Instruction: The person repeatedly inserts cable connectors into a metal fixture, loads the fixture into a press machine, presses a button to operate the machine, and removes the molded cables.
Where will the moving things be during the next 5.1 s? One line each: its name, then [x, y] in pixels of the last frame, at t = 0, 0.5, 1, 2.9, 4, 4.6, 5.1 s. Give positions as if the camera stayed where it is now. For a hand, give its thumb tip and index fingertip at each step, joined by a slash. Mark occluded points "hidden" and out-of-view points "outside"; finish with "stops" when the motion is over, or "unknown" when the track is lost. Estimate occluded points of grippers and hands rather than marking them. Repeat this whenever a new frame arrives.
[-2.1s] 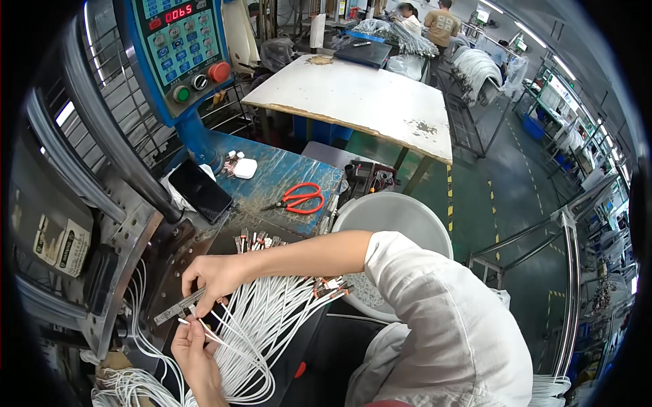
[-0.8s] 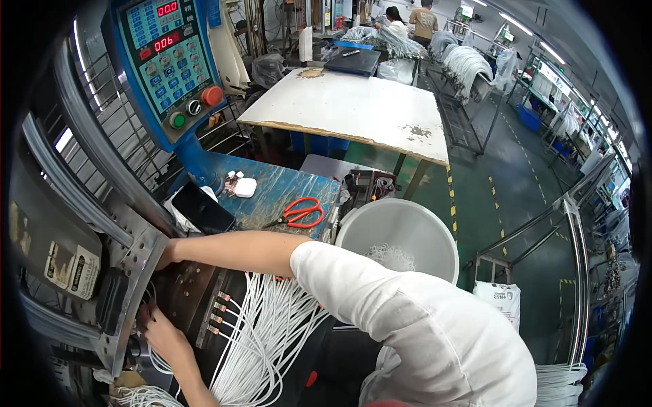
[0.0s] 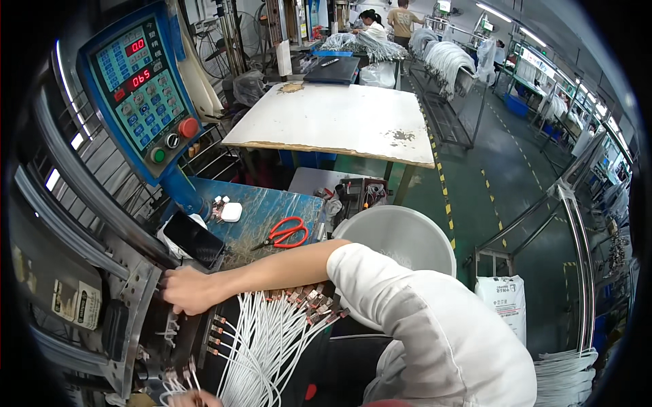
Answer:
metal fixture bar: [171, 324] [190, 349] [178, 328] stops
small bunch of white cables: [257, 366] [257, 366] [255, 369] [208, 358] [198, 379] [169, 388] [169, 388]
left hand: [197, 396]/[187, 389] outside [254, 349]/[230, 338] [167, 321]/[158, 321] [158, 390]/[154, 380] [217, 398]/[214, 385] outside/[244, 396]
right hand: [184, 310]/[180, 298] [197, 343]/[190, 341] [219, 333]/[210, 321] [143, 299]/[130, 293] [176, 363]/[163, 349] [317, 331]/[313, 327] [321, 327]/[311, 324]

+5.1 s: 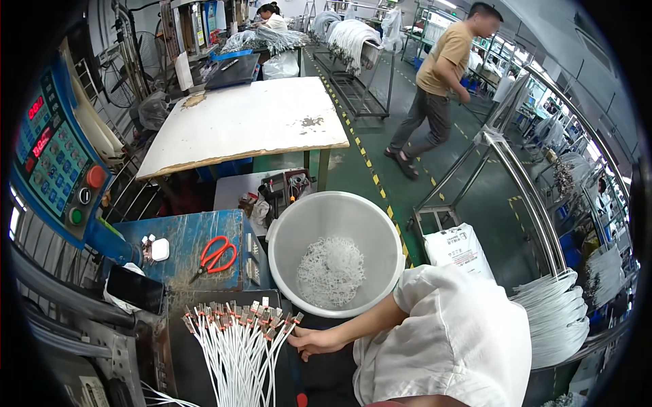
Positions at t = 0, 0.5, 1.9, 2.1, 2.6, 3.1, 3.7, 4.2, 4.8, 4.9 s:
metal fixture bar: [166, 360] [166, 360] [166, 360] [166, 360] [166, 360] [166, 360] [180, 368] [172, 380] [180, 390] [181, 388]
small bunch of white cables: hidden hidden [209, 393] [189, 406] outside [223, 395] outside stops
left hand: outside outside/[255, 402] outside outside outside [193, 344]/[203, 336] [204, 393]/[201, 387] [200, 394]/[197, 389] [204, 392]/[206, 388] [198, 395]/[203, 390]
right hand: [286, 335]/[277, 333] outside [217, 372]/[199, 369] [215, 365]/[197, 358] [210, 381]/[206, 375] [158, 361]/[176, 363] [187, 373]/[182, 364] [178, 379]/[187, 381] [192, 389]/[191, 386] [196, 389]/[190, 386]

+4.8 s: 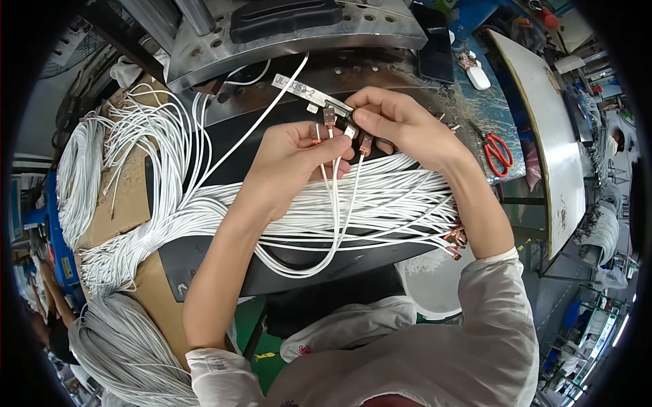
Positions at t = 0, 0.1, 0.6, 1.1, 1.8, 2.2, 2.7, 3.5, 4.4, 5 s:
metal fixture bar: hidden hidden hidden hidden hidden [345, 51] [344, 77] stops
metal fixture bar: [320, 100] [326, 102] [335, 98] [336, 116] [356, 112] [356, 112] [356, 112] hidden hidden hidden
small bunch of white cables: [219, 122] [219, 122] [219, 122] [219, 122] [217, 92] [251, 112] hidden hidden hidden hidden
small bunch of white cables: [338, 219] [338, 218] [340, 225] [348, 228] [375, 199] [375, 199] [375, 199] [312, 132] [306, 119] [306, 119]
left hand: [346, 140]/[346, 141] [341, 133]/[343, 137] [343, 133]/[345, 141] [350, 125]/[357, 165] [308, 52]/[301, 38] [240, 124]/[238, 130] [295, 209]/[278, 178] [330, 58]/[316, 66] [292, 317]/[301, 303] [262, 288]/[258, 280]
right hand: [350, 123]/[342, 118] [352, 129]/[343, 117] [360, 131]/[350, 110] [358, 141]/[349, 120] [342, 17]/[342, 2] [383, 50]/[385, 35] [418, 94]/[415, 86] [345, 12]/outside [398, 314]/[379, 304] [422, 250]/[403, 244]

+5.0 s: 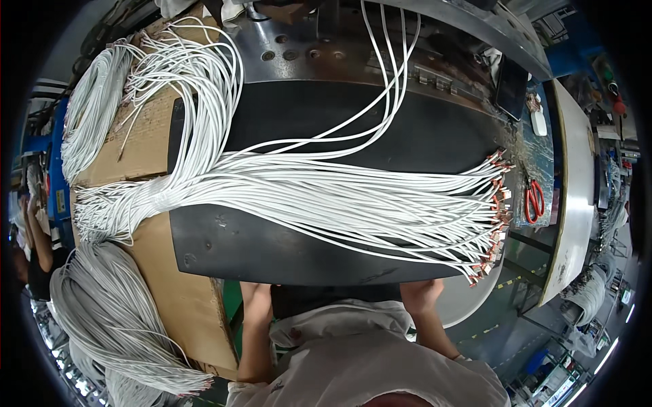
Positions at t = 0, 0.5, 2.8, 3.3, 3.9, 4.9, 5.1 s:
small bunch of white cables: [390, 107] [390, 107] [390, 107] [390, 107] [284, 67] [359, 61] [359, 61]
small bunch of white cables: hidden hidden hidden hidden hidden [399, 93] [434, 107]
left hand: [270, 267]/[267, 257] [312, 337]/[308, 321] unknown
right hand: [435, 267]/[421, 256] [399, 292]/[381, 279] unknown

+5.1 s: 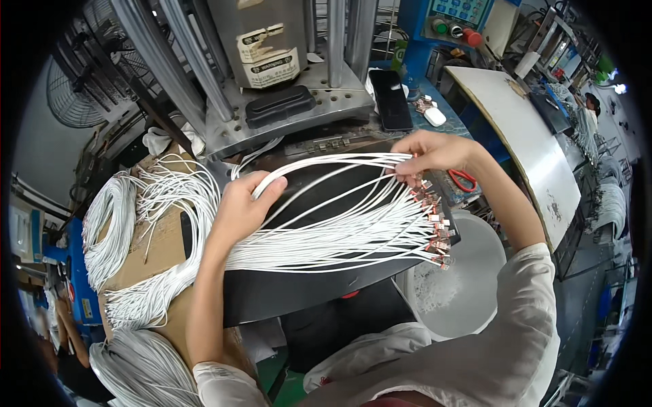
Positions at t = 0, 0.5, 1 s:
small bunch of white cables: [326, 161] [362, 183] [359, 192]
left hand: [277, 182]/[277, 183] [350, 193]/[349, 193] [349, 201]/[344, 194]
right hand: [399, 173]/[390, 174] [429, 155]/[420, 148] unknown

